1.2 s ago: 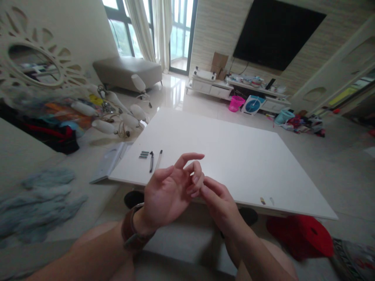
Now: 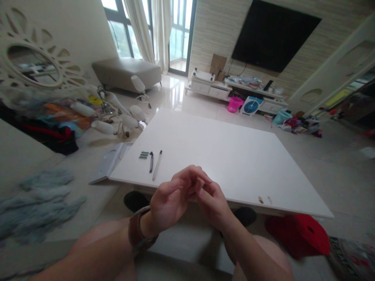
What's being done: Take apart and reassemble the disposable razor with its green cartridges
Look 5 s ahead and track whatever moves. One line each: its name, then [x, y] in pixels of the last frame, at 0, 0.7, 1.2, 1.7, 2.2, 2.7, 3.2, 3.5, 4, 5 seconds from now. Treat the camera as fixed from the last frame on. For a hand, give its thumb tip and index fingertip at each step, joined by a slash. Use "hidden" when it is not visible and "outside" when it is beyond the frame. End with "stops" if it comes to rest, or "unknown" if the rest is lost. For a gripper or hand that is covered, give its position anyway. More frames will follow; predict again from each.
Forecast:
left hand: [176, 181]/[207, 185] [196, 203]/[229, 206] [185, 198]/[222, 226] [186, 208]/[204, 243] [189, 229]/[181, 242] [192, 245]/[176, 231] [189, 197]/[189, 224] [200, 216]/[212, 228] [202, 221]/[209, 230] [206, 213]/[203, 226]
right hand: [197, 188]/[193, 191] [200, 193]/[198, 190] [199, 199]/[204, 195] [200, 199]/[196, 189] [202, 203]/[196, 185] [202, 204]/[195, 186] [213, 191]/[197, 180] [205, 191]/[196, 186] [208, 191]/[198, 185] [205, 187]/[198, 182]

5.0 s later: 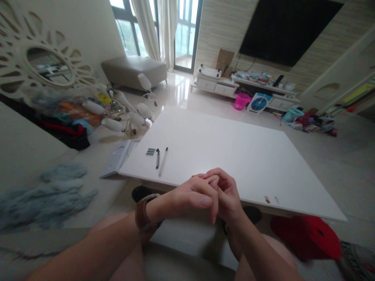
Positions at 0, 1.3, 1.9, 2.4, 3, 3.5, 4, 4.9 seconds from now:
left hand: [213, 207]/[210, 221] [205, 189]/[201, 213] [207, 199]/[204, 214] [210, 196]/[199, 212] [216, 206]/[208, 210] [211, 203]/[206, 205] unknown
right hand: [212, 183]/[205, 178] [209, 181]/[200, 176] [211, 180]/[202, 176] [208, 180]/[200, 176] [208, 184]/[203, 177] [208, 182]/[203, 176] [208, 182]/[202, 176] [216, 176]/[200, 179]

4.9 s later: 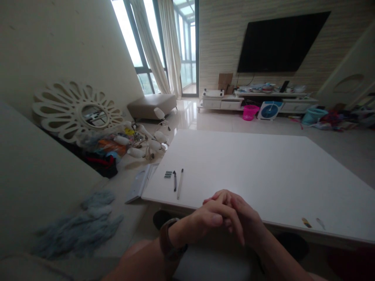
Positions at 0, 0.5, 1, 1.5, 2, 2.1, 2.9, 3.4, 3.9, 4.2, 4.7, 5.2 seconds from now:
clear plastic cartridge holder: [168, 174] [168, 174] [168, 176] [168, 176] [196, 172] [202, 177] [211, 187] [211, 189] [211, 189] [210, 189] [209, 187] [209, 191]
green razor cartridge: [169, 172] [169, 172] [182, 170] [191, 169] [198, 168] [204, 173] [212, 184] [213, 186] stops
green razor cartridge: [168, 174] [168, 174] [181, 173] [190, 172] [196, 172] [202, 177] hidden hidden hidden hidden hidden [211, 199]
green razor cartridge: [168, 177] [168, 177] [179, 177] [188, 176] [194, 176] [200, 181] [213, 195] [213, 197] hidden hidden hidden [210, 202]
left hand: [233, 218]/[233, 238] [227, 222]/[234, 232] [176, 173]/[177, 169] [172, 181]/[170, 177] [194, 168]/[199, 165] [202, 175]/[207, 170] [217, 190]/[216, 184] [219, 193]/[216, 185] [219, 193]/[216, 184] [219, 192]/[216, 184] [216, 191]/[213, 183] [215, 194]/[214, 186]
right hand: [230, 197]/[216, 202] [230, 197]/[216, 197] [231, 182]/[224, 183] [230, 184]/[221, 190] [225, 180]/[220, 186] [222, 181]/[219, 184] [218, 187]/[214, 186] [218, 188]/[216, 188] [218, 190]/[215, 191] [217, 190]/[215, 190] [214, 190]/[211, 188] [214, 191]/[213, 191]

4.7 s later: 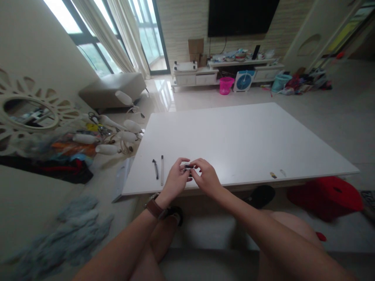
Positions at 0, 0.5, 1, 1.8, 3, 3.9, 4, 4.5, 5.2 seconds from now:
clear plastic cartridge holder: [187, 168] [188, 172] [189, 173] [190, 173] [189, 169] [177, 159] [178, 160] [183, 161] [192, 170]
green razor cartridge: [189, 166] [190, 168] [190, 170] [191, 169] [193, 163] [207, 172] [208, 173] [208, 174] hidden
green razor cartridge: hidden [191, 178] [191, 179] [192, 178] [192, 171] [179, 163] [180, 163] [185, 162] [193, 171]
green razor cartridge: hidden [190, 182] [190, 182] [191, 183] [191, 176] [179, 168] [180, 168] [185, 166] [192, 175]
left hand: [193, 170]/[190, 163] [193, 172]/[192, 165] [194, 172]/[192, 166] [194, 173]/[192, 166] [191, 169]/[191, 163] [178, 158]/[178, 153] [179, 159]/[179, 153] [184, 163]/[183, 156] [194, 175]/[197, 167]
right hand: [193, 169]/[189, 168] [193, 170]/[192, 171] [193, 170]/[191, 171] [195, 170]/[192, 171] [198, 164]/[196, 165] [212, 171]/[208, 173] [213, 170]/[208, 173] [210, 174]/[208, 176] [200, 172]/[197, 172]

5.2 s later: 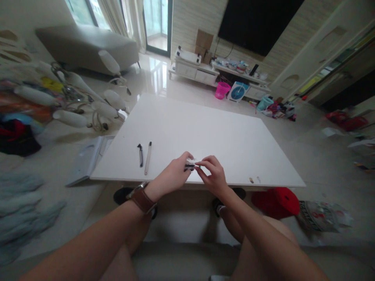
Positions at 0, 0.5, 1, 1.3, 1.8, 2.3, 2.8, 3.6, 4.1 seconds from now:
green razor cartridge: [190, 165] [192, 170] [192, 172] [234, 146] [210, 168] [205, 167] stops
left hand: [192, 169]/[195, 162] [190, 173]/[199, 169] [188, 173]/[197, 168] [186, 169]/[193, 161] [190, 172]/[196, 171] [188, 171]/[197, 170] [188, 170]/[196, 169] [188, 172]/[196, 169] [193, 173]/[197, 159]
right hand: [198, 167]/[195, 166] [193, 172]/[192, 173] [196, 172]/[195, 173] [233, 152]/[238, 151] [212, 170]/[209, 171] [207, 169]/[202, 169] [204, 171]/[201, 169] [206, 160]/[204, 156] [213, 163]/[210, 157]

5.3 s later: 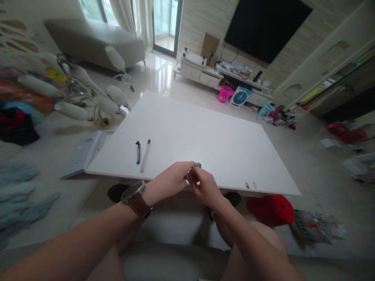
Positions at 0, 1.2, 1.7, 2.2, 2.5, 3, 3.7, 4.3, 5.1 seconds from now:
clear plastic cartridge holder: [188, 175] [186, 166] [189, 164] hidden hidden hidden [190, 158] [204, 173] [265, 279]
green razor cartridge: [190, 176] [196, 164] [213, 164] [213, 171] [205, 169] [205, 160] [211, 157] stops
left hand: [184, 178]/[200, 170] [182, 172]/[192, 160] [184, 170]/[194, 158] [183, 167]/[193, 155] [183, 165]/[192, 152] [185, 164]/[191, 153] [191, 169]/[193, 153] [210, 183]/[203, 166] outside/[266, 261]
right hand: [190, 178]/[190, 179] [196, 166]/[198, 168] [212, 164]/[212, 166] [211, 172]/[210, 169] [200, 169]/[201, 166] [203, 161]/[201, 160] [264, 211]/[271, 219] [269, 241]/[266, 240] [271, 249]/[270, 245]

